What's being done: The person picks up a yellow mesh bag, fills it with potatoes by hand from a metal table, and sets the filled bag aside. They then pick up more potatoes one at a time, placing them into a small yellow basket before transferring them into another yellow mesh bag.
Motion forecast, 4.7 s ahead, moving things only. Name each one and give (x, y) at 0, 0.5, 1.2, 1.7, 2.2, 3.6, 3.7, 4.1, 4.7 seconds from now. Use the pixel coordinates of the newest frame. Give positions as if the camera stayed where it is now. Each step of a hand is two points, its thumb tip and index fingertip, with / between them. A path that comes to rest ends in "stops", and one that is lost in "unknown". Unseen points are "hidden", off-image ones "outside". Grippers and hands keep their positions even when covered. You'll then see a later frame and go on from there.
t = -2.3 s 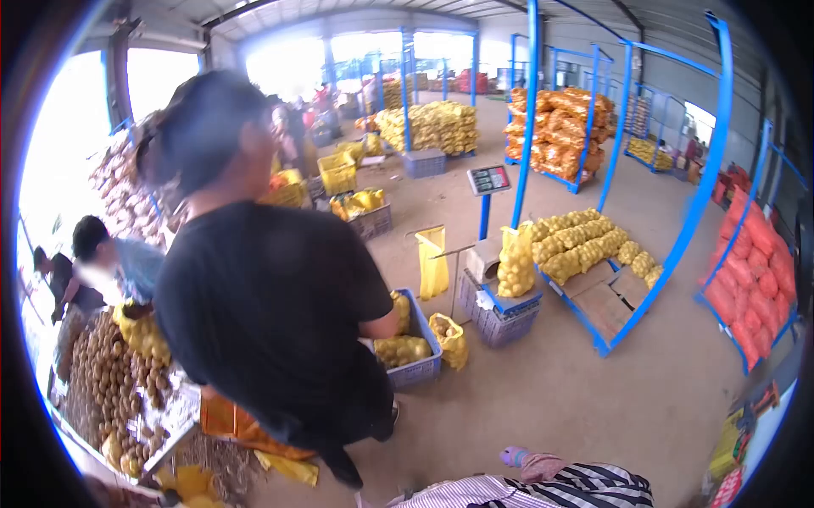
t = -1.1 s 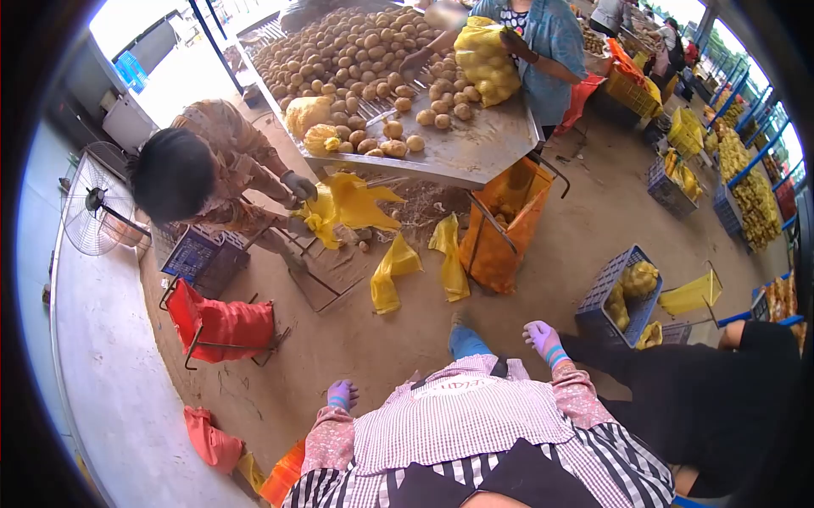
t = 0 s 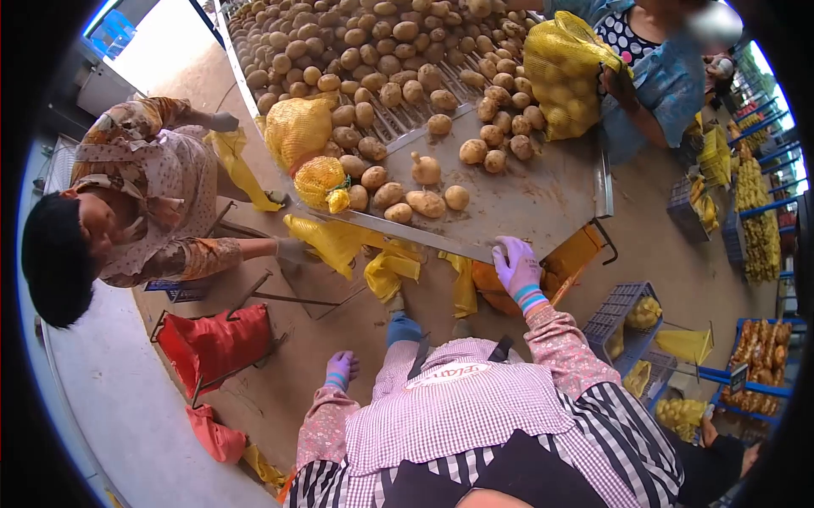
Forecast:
empty yellow mesh bag: (388, 272) (388, 272) (388, 272) (388, 272) (388, 272) (381, 326) (369, 323) (318, 325) (349, 263)
left hand: (351, 352)/(354, 352) (344, 257)/(327, 257) (374, 219)/(365, 219) (377, 226)/(370, 219) (340, 288)/(328, 283) (379, 354)/(376, 351) (384, 367)/(382, 362) (318, 364)/(317, 362) (335, 282)/(332, 268)
right hand: (497, 250)/(501, 240) (491, 245)/(493, 245) (491, 250)/(491, 246) (490, 250)/(491, 247) (409, 307)/(407, 299) (423, 319)/(421, 332) (403, 320)/(395, 337) (341, 355)/(347, 349) (359, 324)/(350, 308)

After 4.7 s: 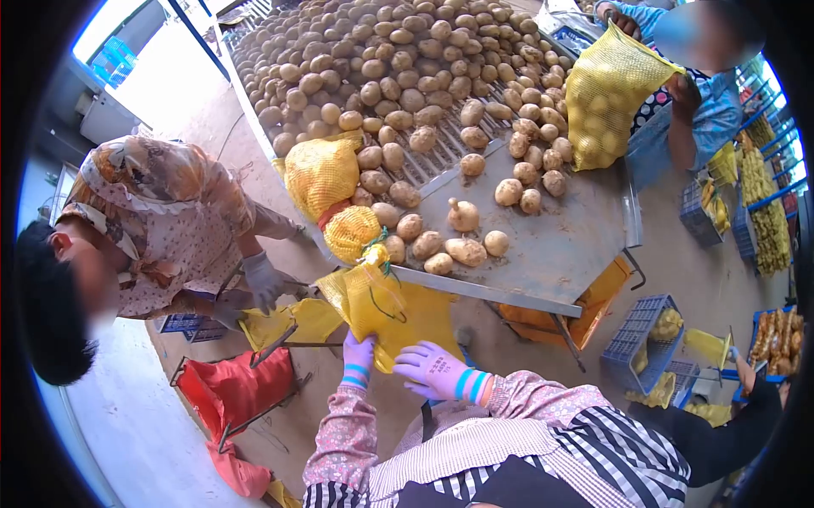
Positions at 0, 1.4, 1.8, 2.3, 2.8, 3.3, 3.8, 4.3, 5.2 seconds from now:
empty yellow mesh bag: (392, 320) (402, 308) (404, 305) (392, 295) stops
oval potato: hidden hidden hidden hidden hidden hidden hidden (447, 264) (449, 237)
oblong potato: hidden hidden hidden hidden hidden hidden (496, 236) (507, 239) (452, 211)
left hand: (373, 336)/(369, 321) (408, 273)/(401, 263) (392, 291)/(383, 274) (389, 226)/(381, 190) (437, 212)/(442, 166) (394, 252)/(398, 191) (424, 216)/(416, 183) (425, 245)/(430, 211) (434, 200)/(457, 203)
right hand: (409, 386)/(399, 371) (480, 275)/(488, 253) (490, 201)/(501, 178) (503, 209)/(509, 190) (480, 241)/(480, 215) (479, 243)/(478, 228) (489, 247)/(505, 222) (496, 246)/(517, 224) (496, 183)/(485, 170)

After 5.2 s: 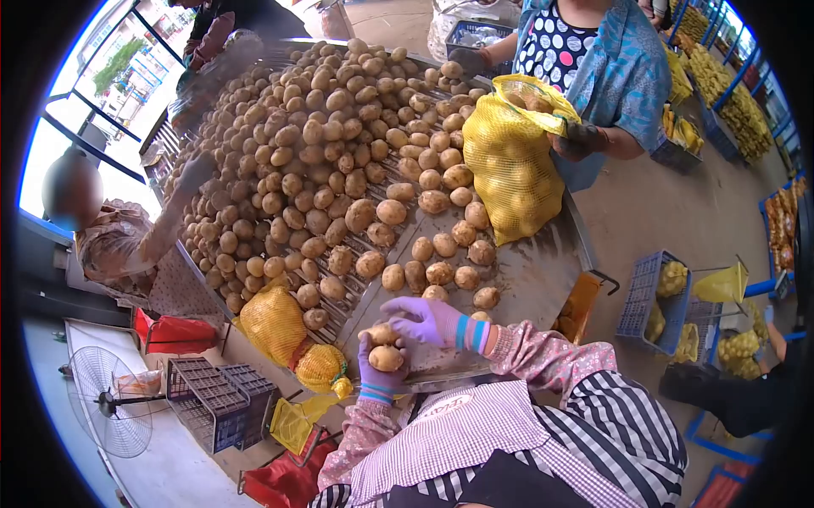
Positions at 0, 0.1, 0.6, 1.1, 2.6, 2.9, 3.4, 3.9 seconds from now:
oval potato: (385, 359) (388, 365) (366, 357) (370, 360) hidden hidden hidden hidden
oblong potato: (380, 335) (384, 341) (351, 334) (347, 343) hidden hidden hidden hidden
large round potato: hidden hidden (374, 268) (373, 324) hidden hidden hidden hidden
left hand: (360, 334)/(383, 325) (361, 341)/(384, 330) (331, 336)/(353, 317) (328, 348)/(350, 321) (286, 442)/(295, 436) (283, 432)/(288, 425) (315, 373)/(300, 356) (323, 368)/(314, 355)
right hand: (393, 326)/(386, 305) (398, 261)/(395, 236) (377, 280)/(362, 257) (365, 246)/(354, 224) (280, 436)/(283, 421) (296, 416)/(292, 408) (424, 255)/(441, 237) (409, 181)/(428, 152)

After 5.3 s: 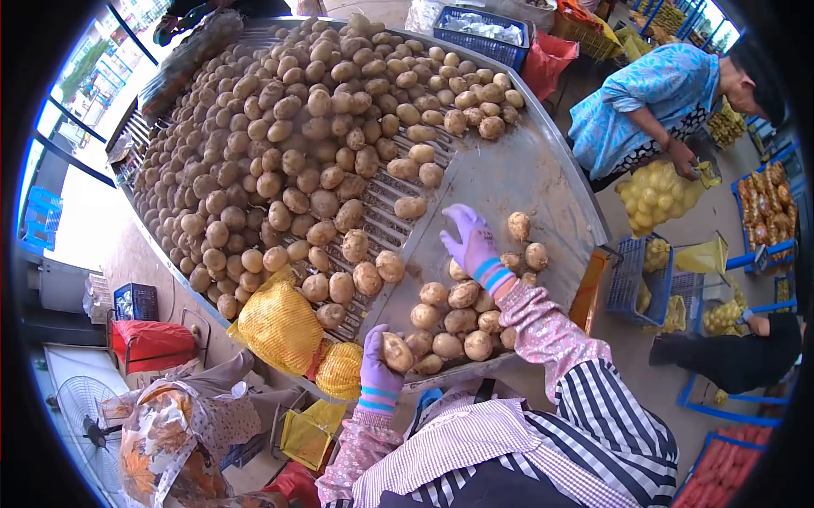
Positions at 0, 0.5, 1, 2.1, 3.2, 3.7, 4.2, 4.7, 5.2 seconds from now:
long potato: (397, 352) (397, 349) (394, 368) (373, 400) (334, 423) (315, 464) hidden hidden hidden
oval potato: (410, 207) (413, 213) (381, 330) (359, 362) (311, 389) (299, 450) hidden hidden hidden
large potato: hidden hidden hidden (380, 241) (334, 328) (314, 451) hidden hidden hidden
oval potato: hidden hidden hidden hidden (304, 300) (291, 440) hidden hidden hidden
left hand: (375, 335)/(383, 326) (369, 319)/(383, 306) (365, 339)/(384, 323) (338, 374)/(354, 351) (295, 407)/(305, 382) (294, 462)/(298, 444) (276, 436)/(269, 418) (297, 353)/(277, 343) (290, 352)/(276, 341)
right hand: (443, 233)/(445, 212) (404, 220)/(405, 201) (299, 195)/(299, 167) (378, 225)/(376, 223) (294, 305)/(293, 278) (279, 444)/(284, 430) (284, 401)/(260, 380) (344, 400)/(322, 375) (327, 336)/(296, 303)

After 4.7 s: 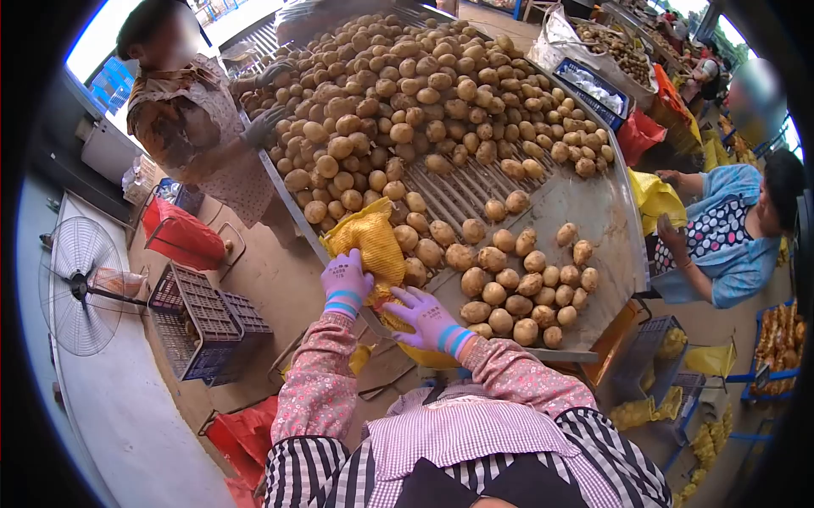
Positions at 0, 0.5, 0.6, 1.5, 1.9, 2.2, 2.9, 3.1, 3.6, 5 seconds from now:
stuffed, tied yellow mesh bag: (371, 257) (373, 264) (374, 264) (372, 259) (381, 271) stops
oval potato: hidden hidden hidden hidden hidden (515, 324) (523, 324) (519, 340) (448, 366) (497, 350)
oval potato: hidden hidden hidden hidden hidden hidden (575, 303) (541, 313) (453, 333) (506, 316)
left hand: (370, 275)/(355, 258) (359, 274)/(350, 259) (358, 274)/(349, 260) (355, 272)/(347, 255) (371, 289)/(353, 260) (505, 299)/(502, 273) (535, 317)/(536, 304) (531, 318)/(529, 299) (441, 339)/(453, 322) (496, 327)/(519, 305)
right hand: (397, 332)/(389, 300) (404, 272)/(390, 232) (413, 266)/(402, 233) (459, 329)/(451, 308) (510, 281)/(521, 261) (610, 298)/(594, 295) (584, 299)/(570, 291) (547, 306)/(535, 287) (472, 318)/(470, 293) (572, 331)/(570, 286)

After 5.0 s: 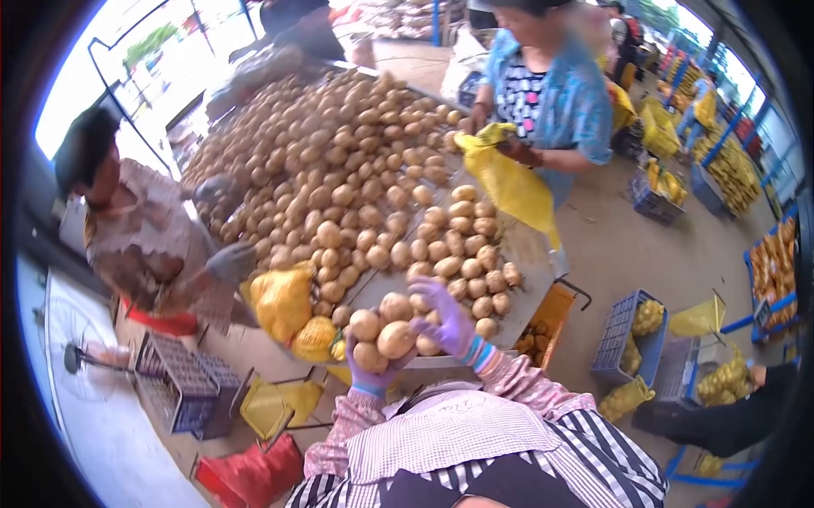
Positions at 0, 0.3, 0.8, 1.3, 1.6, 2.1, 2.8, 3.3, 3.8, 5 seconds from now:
oval potato: (369, 357) (300, 394) (273, 419) hidden hidden hidden hidden hidden hidden hidden
oval potato: (365, 325) (283, 368) (258, 406) hidden hidden hidden hidden hidden hidden hidden
large potato: (397, 339) (312, 373) (275, 406) hidden hidden hidden hidden hidden hidden hidden
round potato: (397, 307) (301, 348) hidden hidden hidden hidden hidden hidden hidden hidden
pale oval potato: hidden hidden hidden hidden hidden hidden hidden (378, 271) (309, 297) (248, 365)
large rough potato: hidden hidden hidden hidden hidden hidden hidden hidden (332, 288) (265, 353)
large round potato: hidden hidden hidden hidden hidden hidden hidden (347, 223) (347, 229) (260, 386)
left hand: (353, 335)/(381, 314) (269, 375)/(294, 350) (253, 412)/(265, 411) (254, 350)/(244, 340) (317, 284)/(301, 264) (380, 259)/(367, 232) (326, 227)/(314, 214) (388, 285)/(382, 263) (294, 289)/(320, 273) (238, 365)/(250, 349)
right hand: (412, 327)/(414, 287) (422, 324)/(422, 309) (379, 333)/(380, 320) (399, 336)/(398, 322) (414, 332)/(418, 310) (413, 330)/(419, 311) (411, 332)/(417, 311) (415, 327)/(418, 309) (346, 238)/(342, 217) (305, 343)/(308, 321)

